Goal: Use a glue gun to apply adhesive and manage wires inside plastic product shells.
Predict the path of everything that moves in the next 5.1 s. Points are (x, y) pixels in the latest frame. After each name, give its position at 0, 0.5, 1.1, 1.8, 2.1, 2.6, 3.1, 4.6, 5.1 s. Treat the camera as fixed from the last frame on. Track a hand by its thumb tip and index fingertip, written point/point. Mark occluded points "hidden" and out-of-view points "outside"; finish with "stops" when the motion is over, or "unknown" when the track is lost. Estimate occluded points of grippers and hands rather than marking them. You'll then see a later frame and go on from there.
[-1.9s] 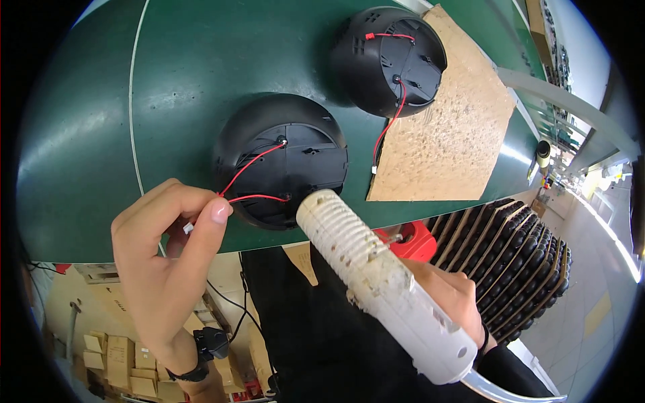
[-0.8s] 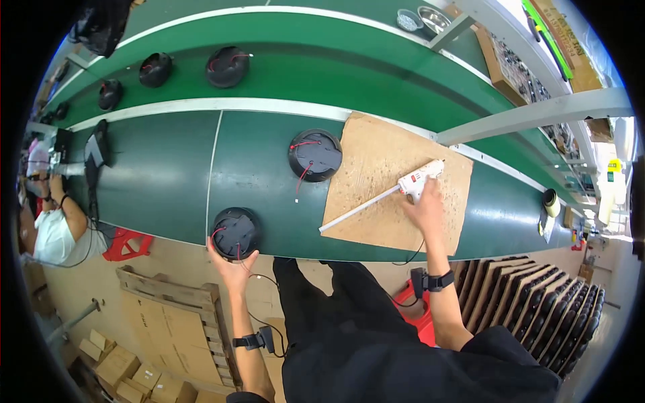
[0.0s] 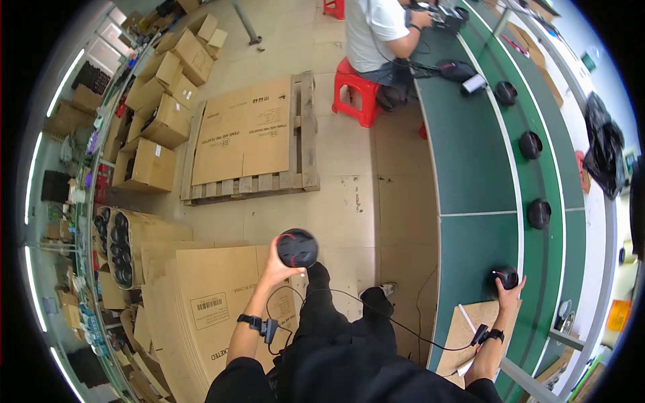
black round plastic shell with wires: (297, 248) (244, 226) (177, 155) (139, 141) (151, 135) (185, 102) (203, 98) (185, 89) hidden
black round plastic shell with wires: (503, 280) (405, 231) (256, 113) (178, 133) (163, 136) (199, 115) (208, 101) hidden hidden
left hand: (304, 270)/(283, 235) (256, 238)/(240, 224) (185, 170)/(174, 162) (144, 155)/(143, 148) (152, 151)/(157, 139) (190, 116)/(185, 110) (209, 110)/(203, 104) (199, 122)/(206, 121) (250, 129)/(250, 133)
right hand: (498, 280)/(526, 274) (411, 246)/(456, 220) (267, 133)/(296, 105) (186, 148)/(213, 134) (166, 156)/(190, 143) (198, 134)/(215, 118) (209, 114)/(220, 101) (201, 221)/(206, 221) (222, 267)/(229, 265)

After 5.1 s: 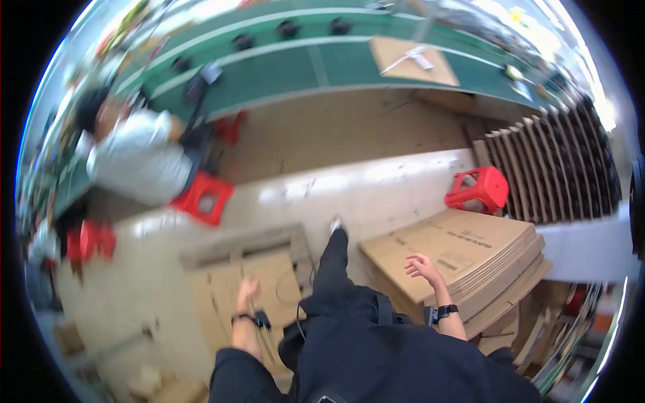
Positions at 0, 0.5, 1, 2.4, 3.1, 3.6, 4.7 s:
white hot glue gun: (419, 57) (419, 57) (426, 64) (392, 36) (377, 38) stops
left hand: (260, 283)/(263, 283) (332, 146)/(333, 145) (357, 38)/(345, 22) (370, 67)/(372, 62) (369, 45)/(368, 46) (370, 44)/(369, 46) (368, 64)/(369, 60)
right hand: (411, 260)/(407, 258) (408, 174)/(404, 174) (432, 81)/(436, 69) (407, 54)/(405, 57) (391, 59)/(390, 59) stops

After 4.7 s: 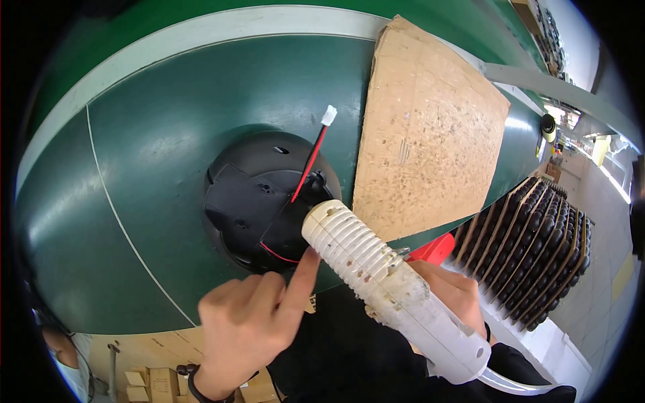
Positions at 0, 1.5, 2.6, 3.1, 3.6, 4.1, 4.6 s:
white hot glue gun: (396, 292) (360, 327) (396, 301) (500, 237) (441, 275) (359, 313) (331, 322)
black round plastic shell with wires: (272, 201) (272, 201) (281, 196) (317, 157) stops
black round plastic shell with wires: hidden hidden hidden hidden (153, 58) (203, 232) (203, 232)
left hand: (291, 286)/(298, 262) (216, 262)/(205, 245) (266, 271)/(227, 155) (231, 146)/(160, 48) (192, 89)/(83, 53) (179, 330)/(162, 321) (165, 256)/(153, 257)
right hand: (396, 319)/(396, 285) (377, 331)/(387, 322) (412, 336)/(408, 306) (470, 303)/(467, 250) (416, 326)/(406, 272) (362, 345)/(348, 314) (342, 355)/(330, 318)

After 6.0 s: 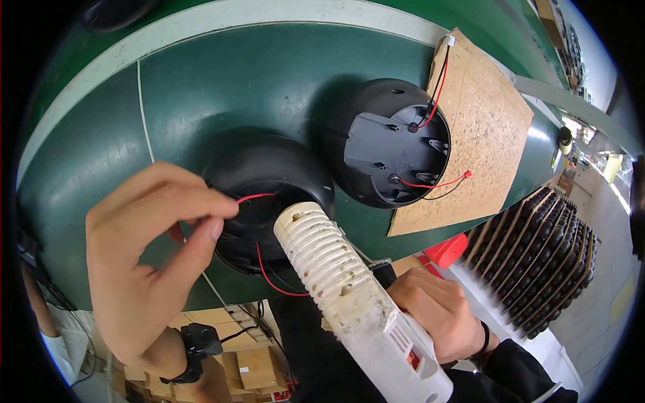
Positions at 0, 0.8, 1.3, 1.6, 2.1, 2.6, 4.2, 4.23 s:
white hot glue gun: (361, 307) (375, 338) (360, 332) (363, 326) (386, 322) (447, 287) (449, 321) (439, 332)
black round plastic shell with wires: (116, 10) (116, 10) (116, 10) (116, 10) (116, 10) (116, 10) (176, 270) (199, 273)
left hand: (217, 235)/(228, 213) (232, 261)/(220, 252) (230, 226)/(220, 223) (222, 303)/(209, 289) (214, 253)/(213, 242) (236, 188)/(219, 192) (197, 287)/(136, 280) (210, 297)/(154, 283)
right hand: (389, 334)/(391, 304) (398, 348)/(390, 319) (385, 348)/(382, 321) (387, 343)/(388, 319) (400, 346)/(401, 315) (442, 327)/(444, 299) (447, 342)/(440, 327) (438, 354)/(428, 340)

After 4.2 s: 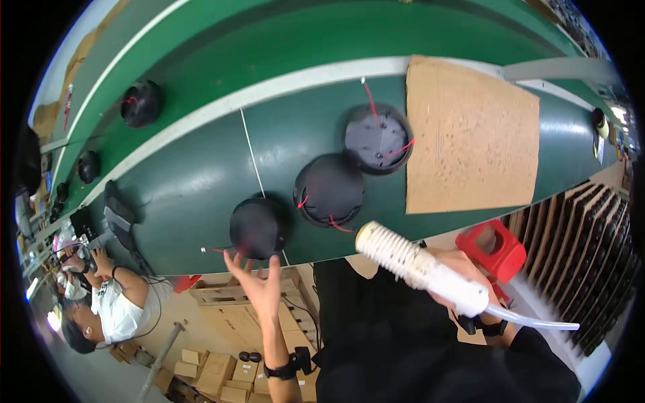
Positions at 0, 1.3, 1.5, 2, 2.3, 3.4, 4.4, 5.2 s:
white hot glue gun: (423, 270) (291, 297) (296, 296) (308, 309) (292, 309) (296, 308) (342, 303) (286, 325)
black round plastic shell with wires: (141, 103) hidden hidden hidden hidden hidden (160, 95) (232, 256)
left hand: (272, 257)/(234, 250) (248, 224)/(250, 217) (241, 237)/(246, 228) (240, 281)/(234, 270) (249, 267)/(251, 251) (220, 248)/(215, 232) (177, 102)/(126, 96) (202, 278)/(194, 269)
right hand: (428, 293)/(414, 275) (307, 313)/(312, 299) (312, 311)/(316, 298) (318, 320)/(318, 303) (306, 315)/(307, 301) (309, 315)/(310, 303) (337, 330)/(327, 312) (294, 340)/(289, 319)

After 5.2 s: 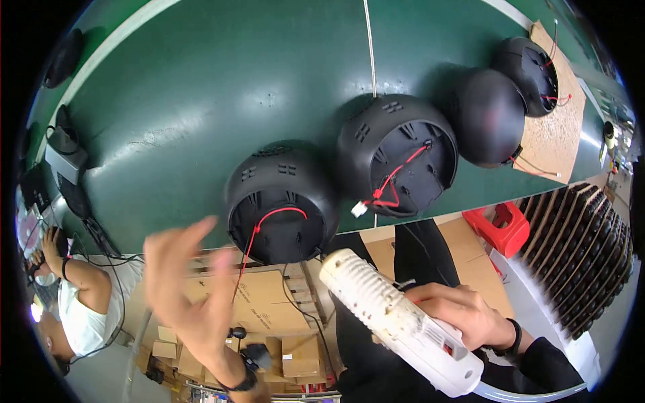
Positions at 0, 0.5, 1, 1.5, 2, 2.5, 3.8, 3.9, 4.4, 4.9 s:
white hot glue gun: (401, 322) (342, 326) (333, 327) (340, 327) (344, 336) (307, 321) (315, 329) (324, 324) (583, 225) (556, 92)
black round plastic shell with wires: (282, 205) (282, 205) (282, 205) (282, 205) (282, 205) (282, 205) (282, 205) (282, 205) (298, 187) (412, 174)
left hand: (222, 250)/(205, 230) (275, 222)/(273, 210) (271, 207)/(273, 190) (251, 250)/(261, 231) (235, 212)/(223, 181) (231, 190)/(210, 215) (172, 211)/(178, 196) (168, 195)/(182, 180) (307, 236)/(233, 162) (414, 222)/(331, 164)
right hand: (418, 345)/(411, 312) (391, 357)/(381, 323) (385, 361)/(377, 326) (392, 365)/(390, 330) (392, 363)/(382, 328) (363, 341)/(349, 315) (370, 359)/(353, 323) (375, 358)/(362, 320) (565, 277)/(565, 242) (549, 111)/(559, 102)

